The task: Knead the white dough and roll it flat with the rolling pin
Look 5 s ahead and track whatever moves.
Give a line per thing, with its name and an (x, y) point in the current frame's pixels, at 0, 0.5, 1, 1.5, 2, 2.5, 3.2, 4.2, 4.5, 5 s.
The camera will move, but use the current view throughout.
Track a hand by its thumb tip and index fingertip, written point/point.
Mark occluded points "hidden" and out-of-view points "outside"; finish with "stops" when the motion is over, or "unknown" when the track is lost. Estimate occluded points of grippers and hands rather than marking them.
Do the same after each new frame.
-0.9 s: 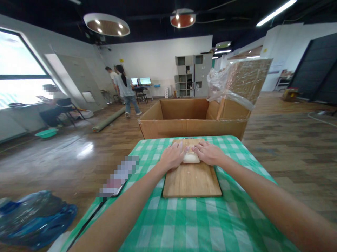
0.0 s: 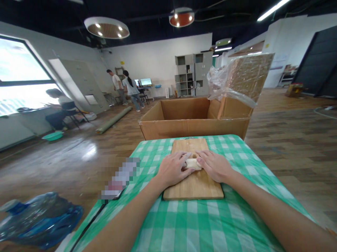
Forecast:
white dough: (193, 164) (193, 162) (191, 163) (194, 167) (193, 170) (193, 174) (192, 174) (190, 172) (191, 173) (193, 174)
wooden rolling pin: (191, 157) (192, 161) (190, 161) (198, 179) (199, 178) (198, 181) (189, 181) (189, 171) (192, 173) (192, 174)
left hand: (194, 169)/(192, 156) (191, 168)/(190, 157) (192, 165)/(188, 154) (194, 169)/(200, 158) (189, 168)/(194, 164) (192, 169)/(194, 170) (194, 161)/(193, 165) (187, 154)/(190, 153) (192, 157)/(196, 156) (192, 158)/(195, 157)
right hand: (199, 161)/(195, 154) (200, 167)/(202, 166) (198, 170)/(197, 164) (195, 168)/(194, 155) (200, 164)/(196, 160) (196, 172)/(196, 163) (195, 172)/(194, 165) (190, 173)/(192, 170) (193, 165)/(192, 170) (194, 163)/(193, 171)

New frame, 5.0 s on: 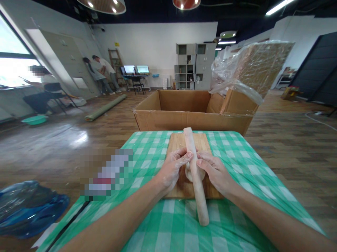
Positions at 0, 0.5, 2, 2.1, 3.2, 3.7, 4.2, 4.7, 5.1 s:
white dough: (196, 172) (198, 172) (195, 171) (196, 171) (198, 170) (198, 170) (199, 162) (205, 180) (204, 177)
wooden rolling pin: (195, 174) (191, 172) (216, 151) (223, 145) (225, 157) stops
left hand: (195, 155)/(198, 153) (187, 151)/(192, 150) (189, 157)/(190, 153) (192, 163)/(190, 156) (203, 171)/(201, 170) (198, 161)/(196, 169) (201, 164)/(201, 168) (201, 172)/(200, 179) (203, 169)/(205, 173)
right hand: (197, 160)/(195, 169) (199, 159)/(196, 164) (214, 146)/(211, 152) (218, 140)/(218, 147) (201, 159)/(201, 170) (198, 166)/(198, 170) (203, 154)/(202, 161) (199, 167)/(194, 176) (203, 155)/(193, 167)

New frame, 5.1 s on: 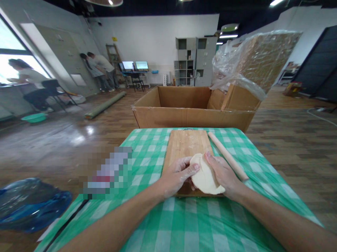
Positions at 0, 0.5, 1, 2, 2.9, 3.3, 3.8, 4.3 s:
white dough: (204, 175) (203, 174) (200, 179) (200, 183) (202, 174) (201, 173) (194, 155) (186, 167)
left hand: (203, 167)/(205, 171) (203, 164)/(206, 166) (199, 160)/(202, 169) (201, 161)/(203, 176) (208, 169)/(209, 172) (207, 173)/(206, 172) (194, 156)/(194, 161) (184, 147)/(187, 162)
right hand: (203, 153)/(193, 164) (205, 153)/(194, 167) (200, 159)/(198, 172) (199, 157)/(200, 171) (206, 149)/(203, 163) (199, 149)/(206, 162) (197, 134)/(197, 144) (188, 146)/(187, 158)

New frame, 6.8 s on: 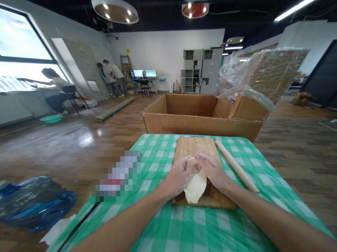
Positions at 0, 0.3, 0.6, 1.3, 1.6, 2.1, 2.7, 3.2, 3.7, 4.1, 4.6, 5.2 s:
left hand: (205, 166)/(202, 168) (206, 169)/(204, 172) (198, 161)/(201, 171) (198, 160)/(197, 173) (198, 159)/(197, 172) (198, 160)/(196, 173) (197, 158)/(194, 169) (199, 158)/(200, 169) (199, 158)/(201, 168) (201, 160)/(201, 169) (198, 161)/(196, 172) (195, 160)/(193, 171)
right hand: (195, 156)/(196, 168) (197, 153)/(201, 167) (196, 155)/(196, 170) (196, 153)/(201, 168) (201, 151)/(200, 165) (202, 150)/(200, 165) (200, 153)/(197, 166) (198, 154)/(196, 166) (198, 154)/(195, 168) (199, 152)/(199, 165) (200, 152)/(201, 165) (194, 158)/(196, 167)

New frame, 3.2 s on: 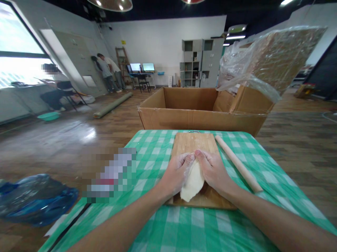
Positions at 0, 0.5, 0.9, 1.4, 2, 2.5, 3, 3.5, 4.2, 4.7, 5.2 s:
white dough: (193, 180) (194, 183) (195, 181) (194, 177) (191, 176) (190, 170) (193, 173) (195, 168) (195, 181) stops
left hand: (197, 156)/(199, 167) (197, 156)/(199, 167) (199, 159)/(200, 167) (196, 159)/(195, 171) (193, 158)/(191, 169) (190, 158)/(187, 168) (192, 160)/(190, 168) (192, 161)/(192, 165) (196, 163)/(194, 170) (195, 160)/(199, 168) (197, 161)/(200, 170)
right hand: (197, 152)/(194, 164) (196, 152)/(193, 166) (197, 150)/(197, 164) (198, 150)/(200, 163) (192, 156)/(194, 165) (193, 154)/(193, 162) (194, 154)/(196, 164) (200, 149)/(201, 160) (193, 156)/(195, 169) (195, 154)/(194, 168) (197, 151)/(198, 165)

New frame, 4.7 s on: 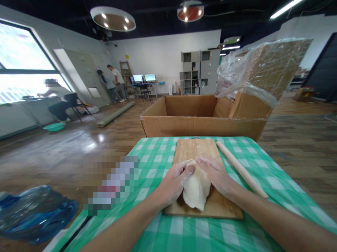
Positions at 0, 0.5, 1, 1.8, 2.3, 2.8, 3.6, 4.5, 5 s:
white dough: (196, 186) (197, 189) (192, 185) (190, 185) (189, 184) (190, 186) stops
left hand: (197, 166)/(202, 174) (199, 166)/(202, 176) (195, 166)/(195, 175) (194, 165)/(192, 177) (194, 165)/(194, 170) (195, 167)/(195, 172) (193, 167)/(192, 171) (194, 168)/(198, 169) (194, 168)/(195, 167)
right hand: (196, 160)/(196, 174) (199, 157)/(201, 171) (199, 157)/(203, 170) (198, 158)/(201, 175) (194, 166)/(193, 161) (196, 168)/(187, 164) (192, 166)/(191, 168) (194, 166)/(194, 170) (193, 164)/(199, 174)

